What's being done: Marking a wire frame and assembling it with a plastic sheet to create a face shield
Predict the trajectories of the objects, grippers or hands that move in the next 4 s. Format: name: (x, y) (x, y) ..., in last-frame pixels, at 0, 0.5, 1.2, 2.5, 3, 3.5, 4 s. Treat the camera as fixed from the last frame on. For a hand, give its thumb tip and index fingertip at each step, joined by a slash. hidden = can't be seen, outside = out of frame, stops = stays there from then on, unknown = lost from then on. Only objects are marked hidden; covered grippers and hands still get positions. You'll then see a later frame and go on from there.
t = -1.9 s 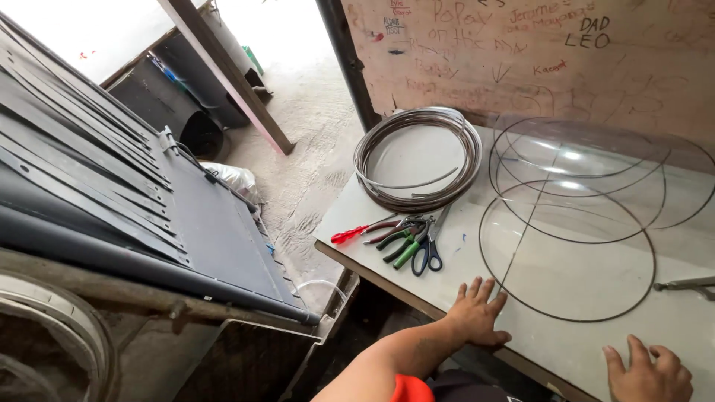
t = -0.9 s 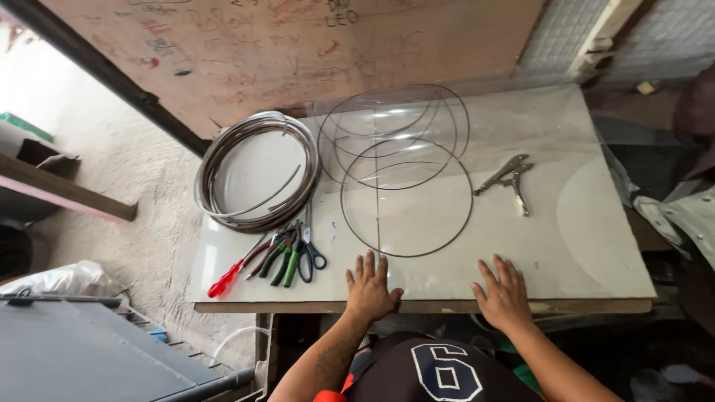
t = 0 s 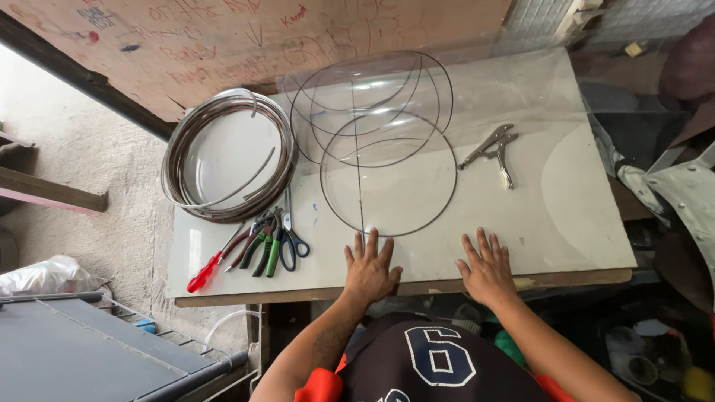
clear plastic sheet marked with black circles: (431, 143) (430, 149) (424, 155) (428, 164) (426, 155) (423, 141) (426, 137)
left hand: (400, 271)/(390, 241) (398, 279)/(390, 248) (360, 265)/(362, 244) (387, 306)/(375, 277) (299, 192)/(303, 199) (303, 125)/(288, 136) (327, 137)/(296, 140)
right hand: (457, 262)/(464, 238) (445, 259)/(464, 228) (446, 252)/(461, 217) (447, 264)/(468, 233) (447, 263)/(465, 232) stops

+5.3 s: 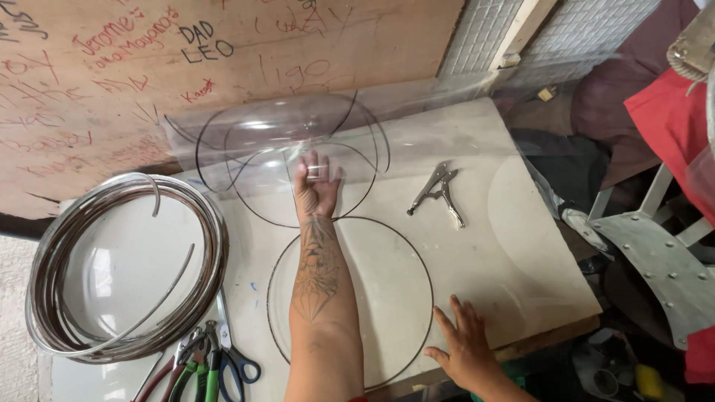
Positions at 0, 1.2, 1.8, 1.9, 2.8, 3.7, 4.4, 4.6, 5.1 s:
clear plastic sheet marked with black circles: (385, 207) (385, 207) (389, 217) (392, 218) (376, 219) (379, 222) (383, 220) (384, 218) (385, 209)
left hand: (305, 167)/(302, 156) (343, 195)/(344, 194) (374, 307)/(358, 282) (363, 349)/(336, 324) (333, 379)/(294, 353) (335, 380)/(295, 352) (337, 386)/(301, 355) (329, 373)/(294, 345) (358, 273)/(372, 275)
right hand: (426, 350)/(435, 309) (425, 345)/(434, 307) (425, 346)/(435, 306) (426, 346)/(435, 307) (424, 332)/(436, 294) (426, 334)/(437, 296) (432, 348)/(440, 312) (429, 349)/(437, 312) (424, 352)/(432, 308)

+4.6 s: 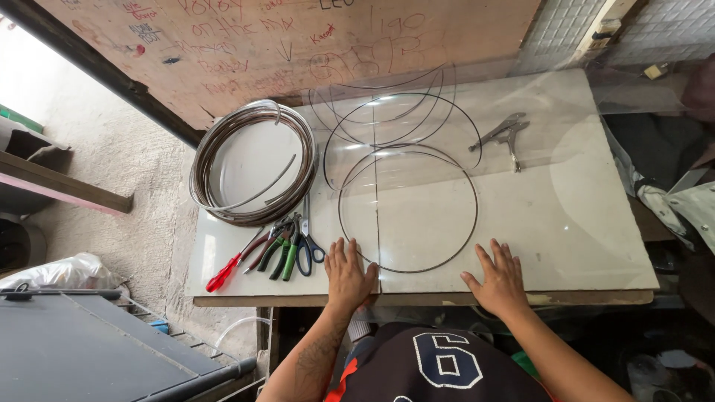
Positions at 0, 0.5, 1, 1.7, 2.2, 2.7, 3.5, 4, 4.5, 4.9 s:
clear plastic sheet marked with black circles: (446, 154) (449, 151) (456, 134) (456, 135) (459, 131) (457, 127) (457, 136) (455, 137) (453, 140) (447, 142)
left hand: (375, 267)/(352, 241) (413, 189)/(425, 203) (404, 85)/(406, 93) (413, 110)/(419, 119) (422, 77)/(422, 94) (416, 91)/(414, 78) (424, 126)/(422, 123) (428, 138)/(426, 140) (420, 181)/(418, 184) (385, 268)/(383, 256)

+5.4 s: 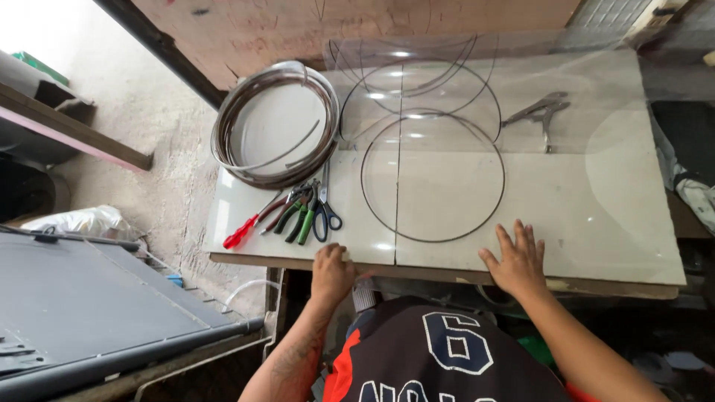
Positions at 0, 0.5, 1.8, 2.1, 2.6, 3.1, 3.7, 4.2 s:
clear plastic sheet marked with black circles: (469, 127) (471, 135) (477, 147) (477, 147) (474, 132) (472, 118) (477, 72) (474, 54)
left hand: (347, 263)/(344, 249) (387, 242)/(376, 217) (400, 263)/(377, 235) (402, 263)/(375, 233) (372, 211)/(345, 189) (351, 123)/(349, 123) outside (347, 90)/(325, 84)
right hand: (481, 252)/(499, 227) (489, 248)/(505, 224) (494, 250)/(507, 225) (497, 251)/(509, 224) (509, 196)/(524, 185) (500, 102)/(523, 109) (495, 64)/(518, 67) outside

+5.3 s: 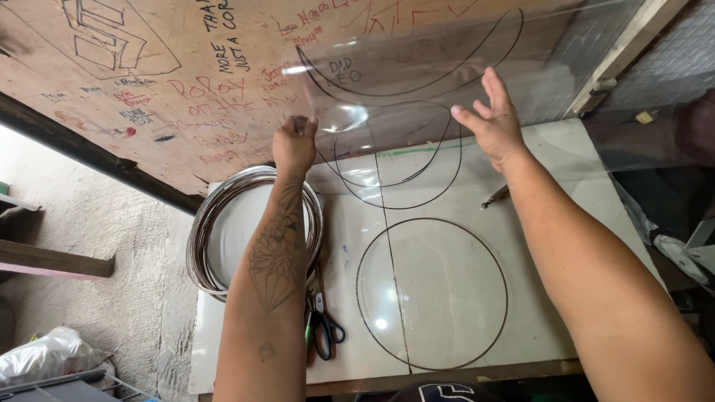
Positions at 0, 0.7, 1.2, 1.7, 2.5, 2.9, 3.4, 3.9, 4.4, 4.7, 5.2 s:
clear plastic sheet marked with black circles: (452, 160) (449, 160) (466, 164) (464, 196) (467, 206) (471, 226) stops
left hand: (314, 117)/(311, 124) (290, 25)/(286, 59) (282, 28)/(284, 39) (286, 121)/(273, 111) (415, 247)/(411, 245) (429, 250)/(428, 252) (423, 324)/(419, 279) (428, 318)/(432, 273) (428, 310)/(436, 258) (403, 326)/(414, 268) (411, 296)/(403, 238)
right hand: (456, 108)/(491, 70) (483, 176)/(481, 194) (478, 202)/(478, 190) (471, 224)/(475, 215) (473, 239)/(472, 231) (471, 280)/(460, 230) (467, 303)/(440, 265) (477, 312)/(438, 265) (480, 296)/(443, 252) (473, 296)/(443, 247) (463, 302)/(429, 244)

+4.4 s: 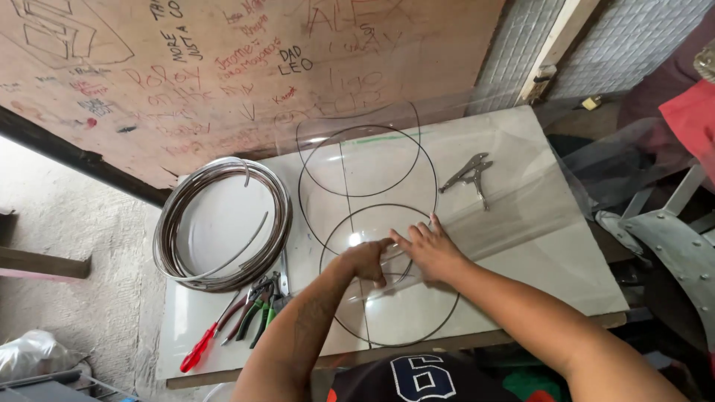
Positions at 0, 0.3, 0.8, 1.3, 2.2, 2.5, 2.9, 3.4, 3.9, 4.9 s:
clear plastic sheet marked with black circles: (419, 204) (419, 206) (416, 206) (418, 200) (424, 199) (416, 190) (409, 192) (408, 188) (407, 179) (405, 176)
left hand: (382, 288)/(391, 241) (354, 303)/(363, 247) (362, 275)/(357, 221) (369, 235)/(354, 189) (378, 172)/(361, 163) (300, 191)/(266, 157) (300, 203)/(281, 196) (285, 175)/(284, 177) (272, 130)/(263, 135) (255, 108)/(242, 113)
right hand: (429, 273)/(394, 232) (421, 272)/(396, 229) (411, 279)/(381, 226) (420, 264)/(426, 263) (398, 208)/(402, 217) (404, 181)/(412, 187) (400, 171)/(414, 172) (390, 184)/(398, 183) (390, 189)/(404, 184) (394, 152)/(396, 151)

